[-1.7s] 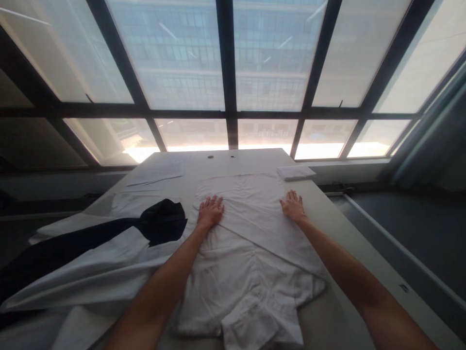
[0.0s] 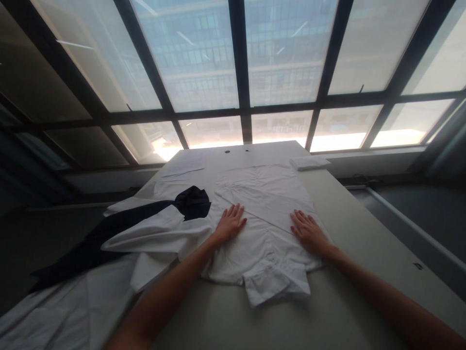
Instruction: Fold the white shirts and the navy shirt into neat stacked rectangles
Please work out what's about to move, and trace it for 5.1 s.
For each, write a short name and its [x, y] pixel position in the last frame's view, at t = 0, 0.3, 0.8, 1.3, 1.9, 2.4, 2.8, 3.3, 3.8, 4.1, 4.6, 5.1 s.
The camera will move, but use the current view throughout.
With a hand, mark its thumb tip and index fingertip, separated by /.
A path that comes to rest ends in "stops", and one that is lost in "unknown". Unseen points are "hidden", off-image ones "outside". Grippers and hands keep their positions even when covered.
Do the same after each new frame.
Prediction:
left hand: [245, 219]/[244, 207] [243, 248]/[248, 231] [248, 293]/[267, 271] [252, 264]/[253, 272] [249, 254]/[245, 246] [254, 253]/[261, 241] [271, 263]/[270, 240] [249, 270]/[249, 245] [257, 251]/[262, 234] [271, 258]/[276, 239] stops
right hand: [291, 227]/[290, 214] [302, 246]/[292, 232] [310, 281]/[292, 268] [296, 260]/[297, 268] [294, 248]/[292, 235] [290, 249]/[283, 241] [273, 256]/[271, 237] [277, 258]/[276, 235] [280, 252]/[272, 234] [273, 261]/[268, 237] [287, 241]/[279, 224] [275, 259]/[274, 235]

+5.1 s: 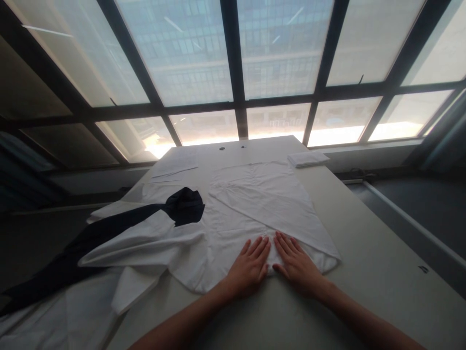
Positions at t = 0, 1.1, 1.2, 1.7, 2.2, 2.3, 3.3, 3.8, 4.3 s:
left hand: [267, 265]/[273, 244] [260, 267]/[264, 246] [254, 269]/[259, 248] [244, 274]/[250, 251] [244, 275]/[250, 252] [244, 275]/[250, 252] [200, 241]/[206, 228] [139, 240]/[145, 235] [208, 218]/[209, 221]

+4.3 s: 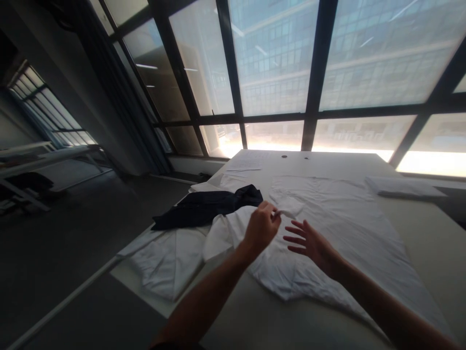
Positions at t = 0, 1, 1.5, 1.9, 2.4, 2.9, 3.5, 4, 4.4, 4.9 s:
left hand: [278, 214]/[279, 216] [284, 261]/[291, 246] [271, 255]/[281, 245] [275, 262]/[282, 251] [278, 260]/[283, 243] [266, 228]/[272, 220] [269, 221]/[271, 217] [270, 221]/[271, 217] [270, 220]/[271, 216] [271, 212]/[272, 209]
right hand: [305, 221]/[290, 224] [343, 229]/[343, 227] [367, 222]/[367, 218] unknown

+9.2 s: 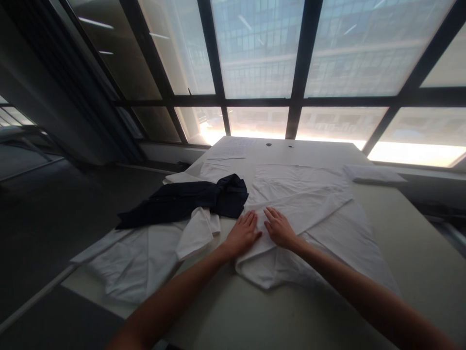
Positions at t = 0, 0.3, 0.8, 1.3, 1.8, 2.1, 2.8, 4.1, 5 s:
white long-sleeved shirt: [301, 216] [301, 216] [301, 216] [301, 216] [301, 216] [298, 218] [297, 229] stops
left hand: [261, 231]/[259, 217] [262, 256]/[265, 235] [267, 288]/[273, 252] [263, 229]/[264, 216] [265, 238]/[264, 216] [285, 222]/[287, 208] [288, 227]/[293, 217] [294, 218]/[296, 207] [273, 217]/[273, 204]
right hand: [267, 222]/[264, 210] [268, 225]/[266, 211] [243, 223]/[236, 209] [268, 207]/[262, 197] [303, 213]/[304, 198] [322, 216]/[322, 203] [310, 221]/[311, 207] [303, 204]/[304, 193] [321, 209]/[321, 198]

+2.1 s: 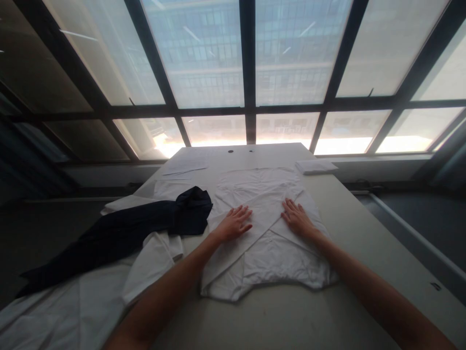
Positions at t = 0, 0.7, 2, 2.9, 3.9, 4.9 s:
white long-sleeved shirt: [261, 220] [261, 230] stops
left hand: [251, 226]/[252, 212] [255, 231]/[258, 220] [260, 220]/[261, 209] [240, 224]/[239, 211] [262, 205]/[260, 197] [259, 206]/[258, 197]
right hand: [283, 212]/[282, 200] [273, 220]/[273, 206] [266, 205]/[266, 194] [282, 205]/[282, 196] [280, 206]/[280, 197] [303, 192]/[304, 183]

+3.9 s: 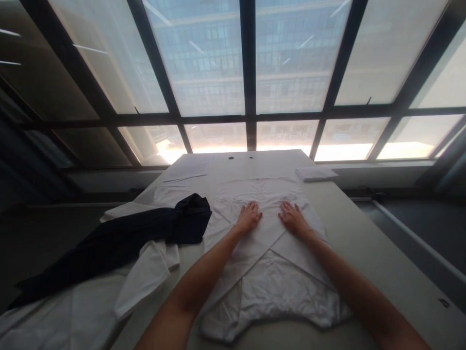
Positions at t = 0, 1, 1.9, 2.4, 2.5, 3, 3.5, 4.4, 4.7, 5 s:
left hand: [262, 213]/[260, 205] [259, 214]/[258, 205] [259, 214]/[259, 205] [259, 215]/[259, 205] [257, 215]/[259, 206] [245, 208]/[239, 200] [267, 219]/[267, 206] unknown
right hand: [280, 214]/[280, 205] [303, 200]/[304, 190] [301, 227]/[306, 215] [269, 224]/[271, 211] [258, 215]/[259, 206] [282, 205]/[291, 197] [283, 205]/[291, 198] [286, 202]/[292, 193] [273, 209]/[271, 202] [275, 210]/[274, 201]

